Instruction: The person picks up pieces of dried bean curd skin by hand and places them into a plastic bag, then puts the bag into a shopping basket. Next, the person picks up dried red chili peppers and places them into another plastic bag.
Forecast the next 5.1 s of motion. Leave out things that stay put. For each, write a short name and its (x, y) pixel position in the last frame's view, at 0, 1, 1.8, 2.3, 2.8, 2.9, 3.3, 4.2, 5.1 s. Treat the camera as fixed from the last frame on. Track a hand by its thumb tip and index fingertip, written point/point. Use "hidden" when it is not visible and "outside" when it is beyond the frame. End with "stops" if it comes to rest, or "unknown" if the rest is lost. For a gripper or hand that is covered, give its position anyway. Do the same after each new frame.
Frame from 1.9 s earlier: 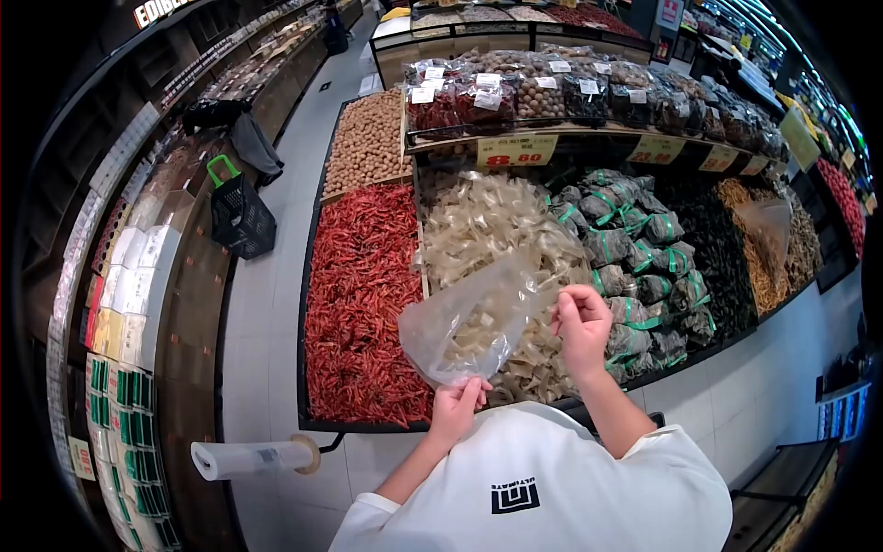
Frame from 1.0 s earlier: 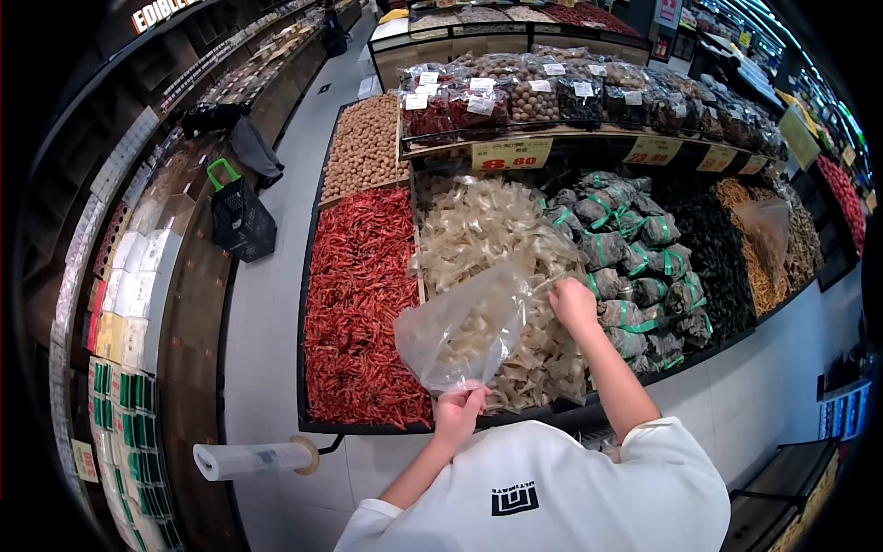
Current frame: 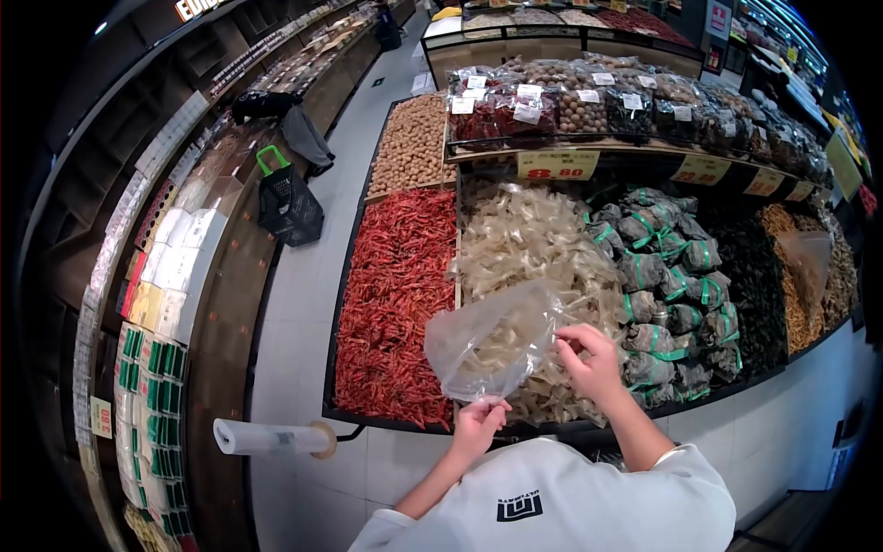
left hand: (500, 408)/(509, 409) (464, 264)/(456, 251) (429, 301)/(433, 289) (456, 336)/(458, 316) (475, 256)/(469, 239) (487, 246)/(480, 227) (499, 231)/(495, 226) (504, 396)/(508, 385) (495, 361)/(492, 357)
right hand: (559, 345)/(557, 336) (538, 409)/(536, 404) (527, 392)/(528, 387) (557, 368)/(556, 363) (532, 243)/(531, 229) (529, 244)/(529, 234) (537, 246)/(542, 243) (560, 342)/(563, 333) (547, 330)/(547, 334)

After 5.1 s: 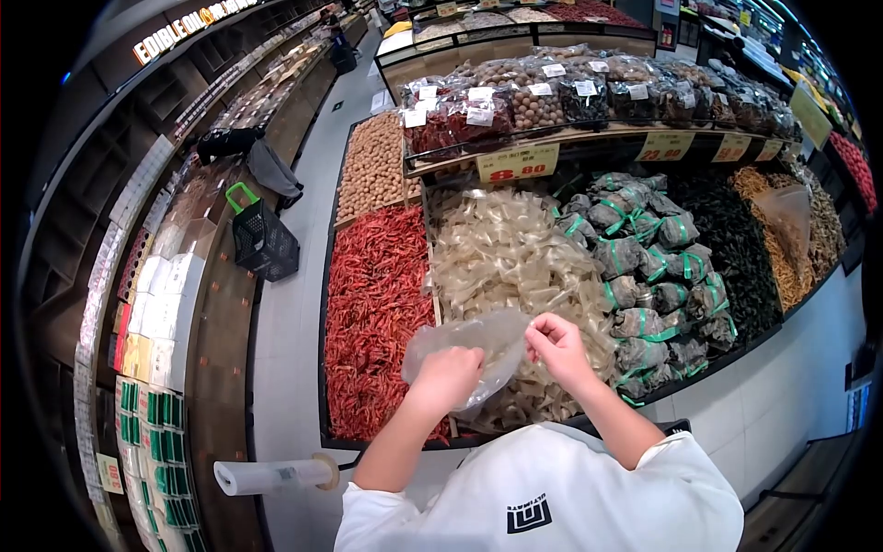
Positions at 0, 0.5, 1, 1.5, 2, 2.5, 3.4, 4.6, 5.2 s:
clear plastic bag: (479, 353) (470, 361) (466, 361) (455, 361) (464, 345) stops
left hand: (478, 370)/(475, 366) (451, 394)/(438, 368) (399, 348)/(412, 363) (409, 360)/(404, 358) (479, 421)/(470, 414) (505, 430)/(503, 425) (487, 403)/(486, 405) (485, 413)/(473, 376) (475, 411)/(468, 398)
right hand: (527, 331)/(527, 335) (525, 334)/(527, 338) (541, 332)/(535, 312) (489, 378)/(489, 323) (546, 284)/(546, 270) (570, 313)/(569, 308) (565, 305)/(566, 296) (540, 306)/(545, 300) (554, 319)/(558, 305)

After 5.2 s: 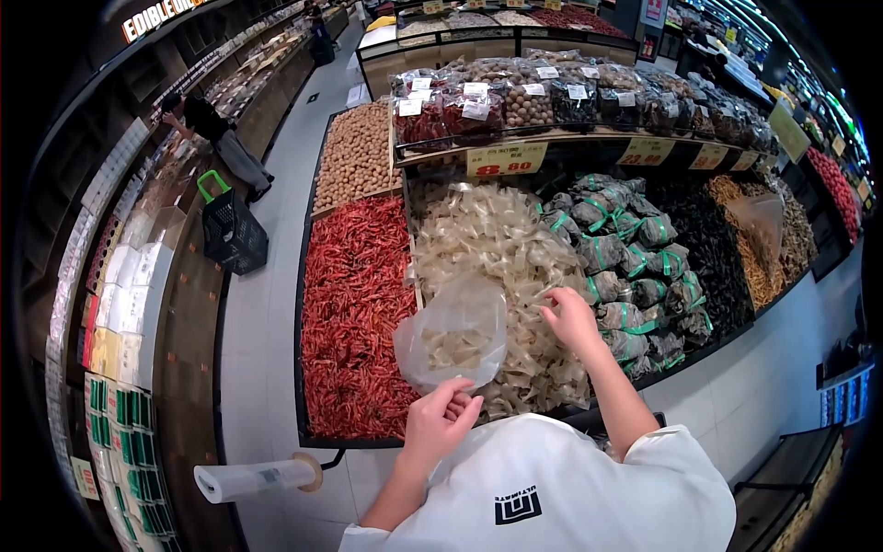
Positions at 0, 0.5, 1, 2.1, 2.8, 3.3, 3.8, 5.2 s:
piece of dried bean curd skin: hidden (524, 299) (467, 327) hidden hidden hidden hidden hidden
piece of dried bean curd skin: hidden hidden hidden hidden hidden (560, 297) (483, 331) hidden
right hand: (544, 310)/(547, 297) (533, 309)/(533, 305) (490, 333)/(485, 319) (541, 305)/(543, 298) (565, 316)/(569, 302) (562, 311)/(563, 308) (506, 332)/(504, 325) (517, 300)/(518, 294)

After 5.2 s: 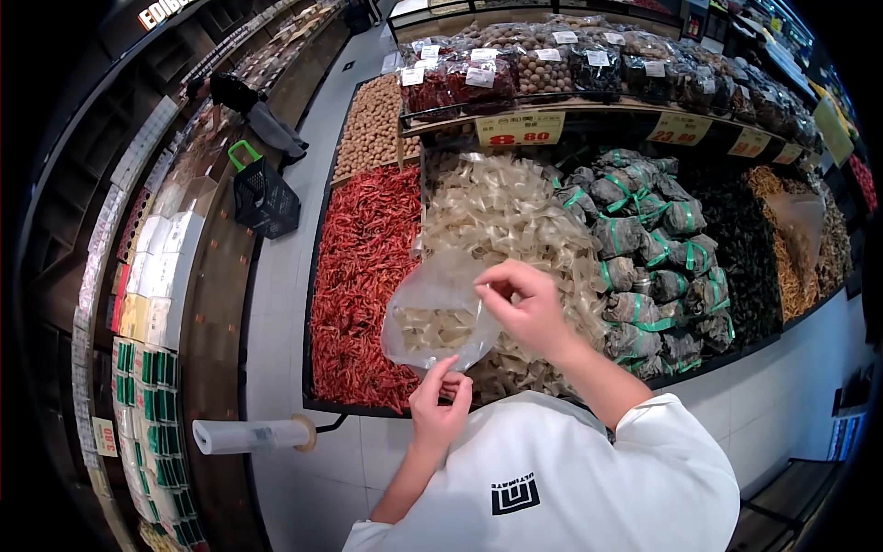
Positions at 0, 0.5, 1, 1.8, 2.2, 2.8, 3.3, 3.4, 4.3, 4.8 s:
piece of dried bean curd skin: hidden hidden hidden hidden hidden (542, 303) (498, 275) (468, 292) hidden hidden
left hand: (465, 381)/(454, 358) (468, 380)/(454, 349) (459, 379)/(443, 347) (454, 377)/(453, 370) (468, 384)/(465, 371) (468, 387)/(465, 372) (466, 383)/(429, 341) (467, 384)/(431, 342) (474, 399)/(450, 352) (471, 405)/(452, 360)
right hand: (491, 285)/(493, 279) (551, 282)/(555, 271) (525, 284)/(536, 278) (489, 299)/(489, 278) (552, 319)/(552, 302) (556, 315)/(551, 306) (516, 286)/(518, 275) (487, 300)/(486, 287) (551, 345)/(549, 338) (562, 326)/(562, 320)

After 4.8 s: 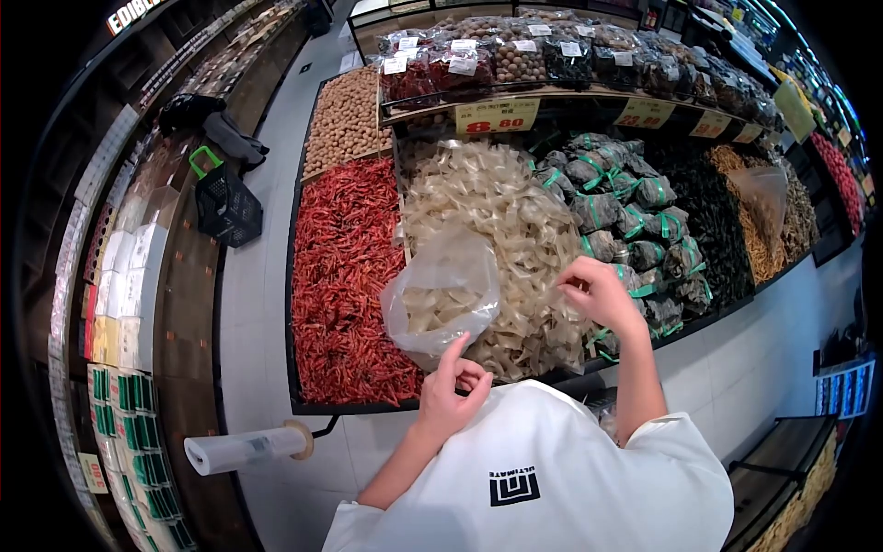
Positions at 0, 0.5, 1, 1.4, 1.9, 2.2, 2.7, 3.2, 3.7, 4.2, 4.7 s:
piece of dried bean curd skin: (555, 288) (496, 275) hidden hidden hidden hidden hidden hidden hidden hidden hidden
piece of dried bean curd skin: hidden hidden (522, 325) (538, 297) (483, 270) hidden hidden hidden hidden hidden hidden
left hand: (486, 377)/(464, 334) (486, 375)/(466, 332) (482, 379)/(465, 337) (461, 362)/(441, 314) (456, 369)/(450, 339) (460, 366)/(454, 339) (459, 351)/(452, 326) (454, 346)/(447, 322) (453, 352)/(447, 328) (456, 356)/(449, 333) (452, 362)/(447, 339)
right hand: (563, 291)/(563, 285) (510, 289)/(509, 271) (526, 329)/(533, 322) (544, 298)/(549, 299) (494, 277)/(497, 267) (514, 276)/(521, 271) (694, 186)/(593, 189) (670, 150)/(568, 134) (658, 214)/(595, 189) (668, 175)/(593, 179) (562, 234)/(554, 236)

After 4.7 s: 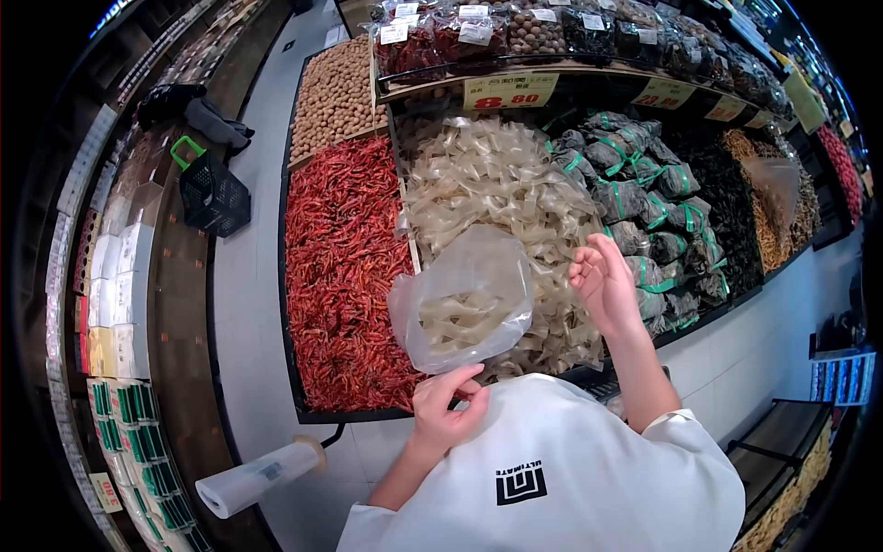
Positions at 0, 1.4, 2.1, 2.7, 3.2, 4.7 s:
left hand: (483, 389)/(478, 367) (510, 390)/(504, 365) (513, 388)/(488, 344) (513, 397)/(492, 353) (515, 408)/(504, 373) (510, 399)/(509, 384)
right hand: (601, 238)/(589, 237) (502, 285)/(495, 265) (560, 251)/(562, 240) (571, 260)/(574, 245) (573, 277)/(575, 258) (542, 284)/(545, 266)

